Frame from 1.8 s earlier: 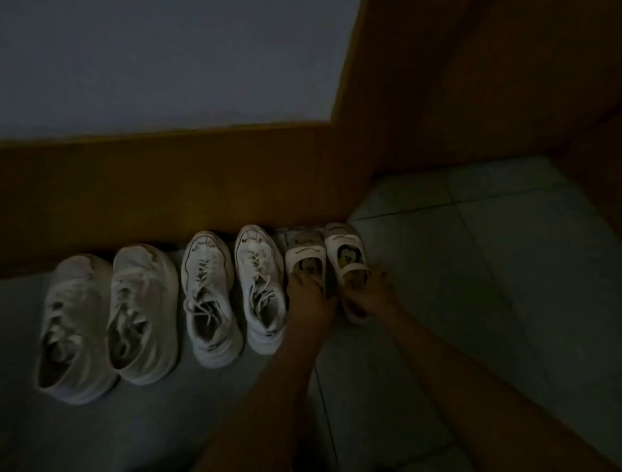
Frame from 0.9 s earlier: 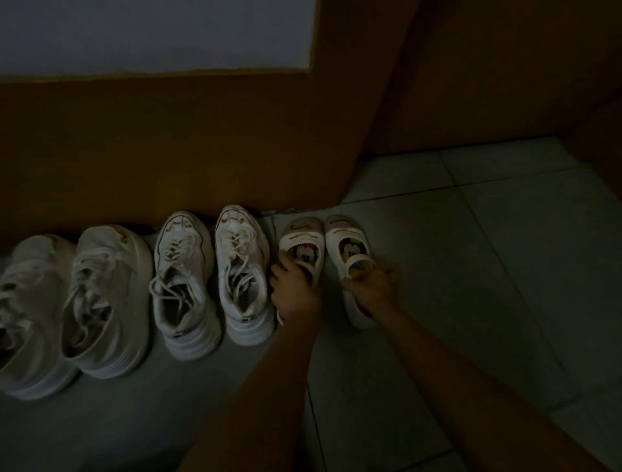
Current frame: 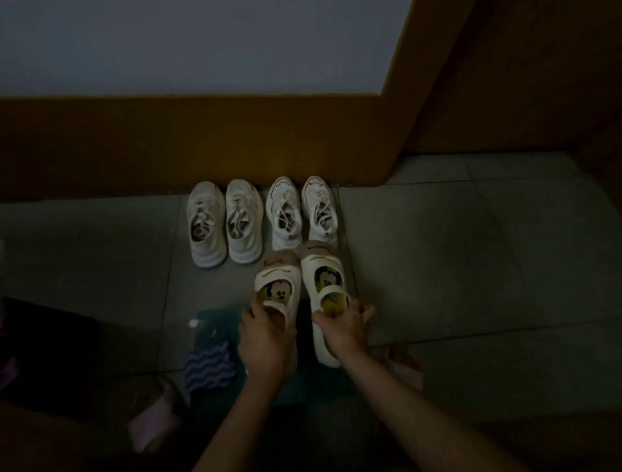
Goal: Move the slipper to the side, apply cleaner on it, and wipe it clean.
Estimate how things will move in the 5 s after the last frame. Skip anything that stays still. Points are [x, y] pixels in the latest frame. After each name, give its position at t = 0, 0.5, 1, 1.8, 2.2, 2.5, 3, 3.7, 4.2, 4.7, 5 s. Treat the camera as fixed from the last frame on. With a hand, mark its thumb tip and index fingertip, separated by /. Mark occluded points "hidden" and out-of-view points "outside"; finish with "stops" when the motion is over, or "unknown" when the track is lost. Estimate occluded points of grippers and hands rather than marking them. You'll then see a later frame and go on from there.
white strap slipper with cartoon insole: [276, 309] [262, 353] [259, 353] [260, 362] stops
white strap slipper with cartoon insole: [328, 301] [312, 342] [312, 348] stops
blue and white wavy cloth: [209, 367] [209, 367] [209, 367] [212, 367] [191, 342] [209, 321] [219, 321] [205, 326] stops
small clear spray bottle: [199, 328] [199, 328] [199, 328] [199, 328] [212, 295] [288, 262] [322, 277] [314, 292] hidden hidden hidden
left hand: [297, 325]/[255, 295] [285, 369]/[240, 338] [286, 364]/[238, 336] [207, 376]/[199, 377] [187, 338]/[190, 344] [199, 313]/[193, 315] [210, 316]/[211, 314] [193, 321]/[193, 322] [193, 322]/[193, 323] stops
right hand: [313, 311]/[342, 299] [297, 359]/[332, 339] [292, 365]/[333, 344] [198, 340]/[200, 305] [206, 295]/[204, 291] [289, 248]/[272, 247] [310, 250]/[310, 280] [302, 279]/[311, 296] [308, 281]/[319, 298] [321, 279]/[327, 297] [263, 275]/[281, 281]

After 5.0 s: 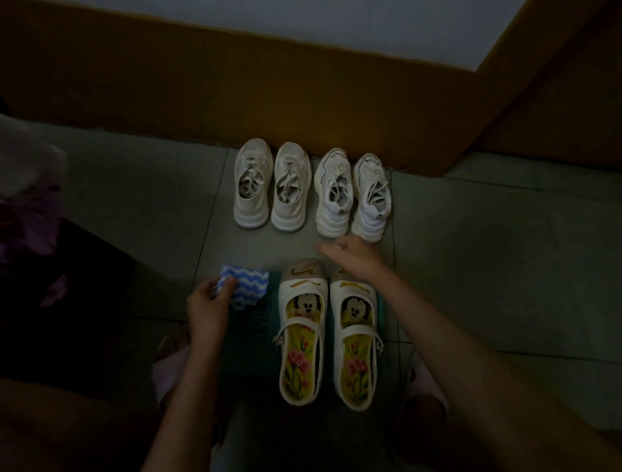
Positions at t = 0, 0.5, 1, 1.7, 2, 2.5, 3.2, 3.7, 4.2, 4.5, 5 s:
blue and white wavy cloth: [244, 285] [242, 286] [238, 286] [214, 281] [188, 265] [224, 248] [346, 256] [365, 266] [382, 249] [356, 256] [364, 282]
small clear spray bottle: hidden [315, 260] [307, 257] [295, 238] [255, 273] [252, 286] stops
left hand: [232, 280]/[233, 279] [229, 278]/[229, 279] [225, 278]/[228, 279] [199, 275]/[200, 274] [170, 260]/[171, 258] [206, 241]/[209, 242] [341, 249]/[349, 247] [356, 272]/[354, 262] [374, 310]/[349, 283] [383, 337]/[331, 295] [375, 339]/[331, 295]
right hand: [317, 245]/[337, 255] [294, 259]/[318, 265] [287, 253]/[306, 264] [282, 244]/[286, 242] [243, 283]/[247, 271] [269, 272]/[270, 245] [348, 245]/[344, 240] [361, 258]/[357, 254] [374, 244]/[382, 243] [351, 262]/[352, 251] [364, 285]/[360, 276]

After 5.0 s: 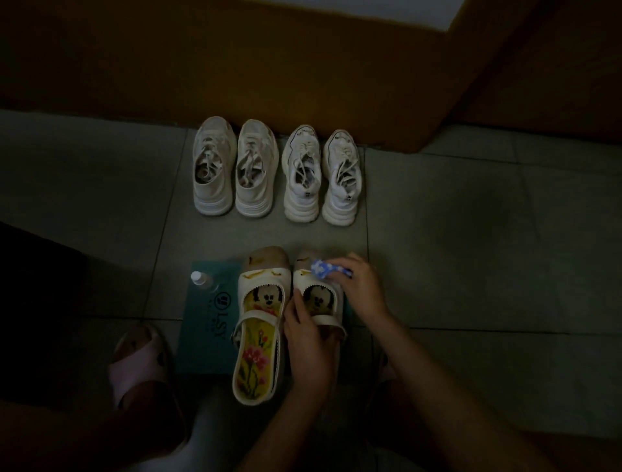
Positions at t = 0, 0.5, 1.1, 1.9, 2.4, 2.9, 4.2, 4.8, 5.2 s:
blue and white wavy cloth: [329, 270] [358, 263] [349, 294] [310, 282] [296, 255] [354, 291] [332, 260] [323, 253] [350, 282]
left hand: [339, 329]/[292, 285] [351, 320]/[295, 285] [337, 317]/[295, 287] [332, 318]/[295, 285] [331, 319]/[296, 285] stops
right hand: [329, 272]/[326, 263] [357, 263]/[358, 261] [346, 293]/[344, 289] [313, 280]/[304, 275] [297, 250]/[294, 245] [360, 291]/[350, 287] [324, 267]/[323, 248] [315, 259]/[316, 241] [343, 289]/[345, 276]

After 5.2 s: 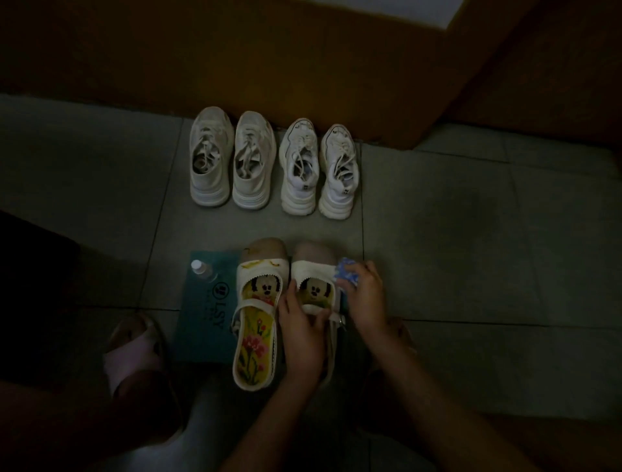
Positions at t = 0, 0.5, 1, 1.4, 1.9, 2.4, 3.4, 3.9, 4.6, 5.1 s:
white strap slipper with cartoon insole: [314, 311] [314, 312] [313, 312] [314, 314] [314, 313] [315, 313] [314, 313] [330, 313] [334, 313] [336, 314]
blue and white wavy cloth: [346, 273] [329, 243] [350, 293] [345, 296] [345, 336] [361, 332] [258, 255] [308, 228] [316, 269] [333, 237]
left hand: [325, 310]/[293, 275] [328, 308]/[294, 276] [326, 308]/[294, 277] [326, 308]/[295, 277] [322, 308]/[294, 279] [331, 305]/[295, 279] [261, 245]/[259, 246] [318, 221]/[313, 214] [323, 265]/[323, 255] [335, 233]/[338, 236]
right hand: [339, 280]/[342, 268] [322, 250]/[325, 236] [348, 288]/[350, 282] [342, 297]/[348, 293] [338, 341]/[346, 338] [368, 334]/[371, 327] [290, 306]/[337, 271] [316, 311]/[342, 277] stops

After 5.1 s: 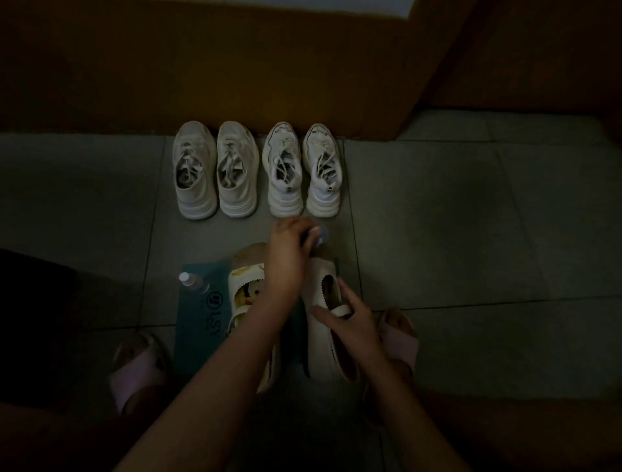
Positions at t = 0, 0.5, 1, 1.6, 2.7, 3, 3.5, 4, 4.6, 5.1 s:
blue and white wavy cloth: [317, 236] [328, 275] [304, 240] [308, 296] [328, 281] [307, 247] [300, 277] [305, 271] [311, 319] [317, 344]
left hand: [318, 231]/[322, 234] [328, 274]/[328, 274] [307, 229]/[311, 236] [312, 288]/[313, 287] [327, 273]/[329, 273] [308, 236]/[312, 239] [300, 276]/[302, 275] [303, 264]/[305, 265] [311, 325]/[309, 319] [318, 353]/[317, 345]
right hand: [311, 307]/[332, 277] [312, 307]/[328, 278] [312, 307]/[333, 277] [312, 308]/[329, 279] [310, 312]/[325, 279] [309, 312]/[328, 280] [309, 311]/[326, 280] [312, 309]/[322, 282] [324, 310]/[334, 282] [319, 310]/[332, 283]

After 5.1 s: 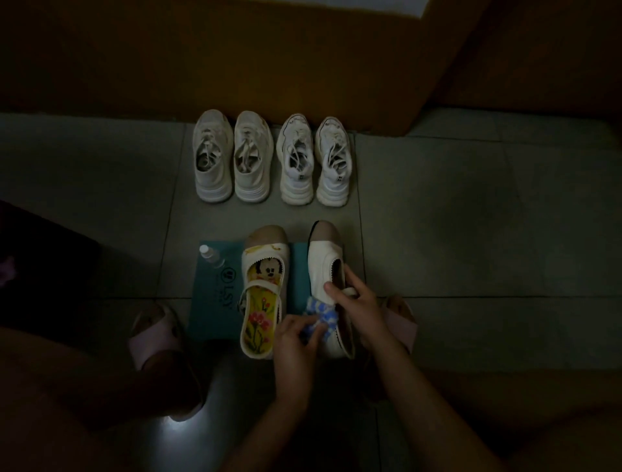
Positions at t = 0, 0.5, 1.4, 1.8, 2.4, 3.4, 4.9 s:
white strap slipper with cartoon insole: [329, 289] [327, 290] [321, 294] [315, 297] stops
blue and white wavy cloth: [322, 316] [328, 347] [282, 288] [270, 262] [278, 257] [306, 234] [275, 218]
left hand: [322, 324]/[321, 317] [331, 359]/[330, 348] [277, 285]/[275, 280] [265, 258]/[266, 260] [269, 253]/[254, 254] [294, 284]/[233, 262] [268, 285]/[243, 266]
right hand: [325, 286]/[337, 264] [322, 283]/[337, 264] [308, 283]/[330, 266] [315, 264]/[326, 250] [275, 255]/[277, 246] [304, 225]/[317, 213] [272, 221]/[267, 212]

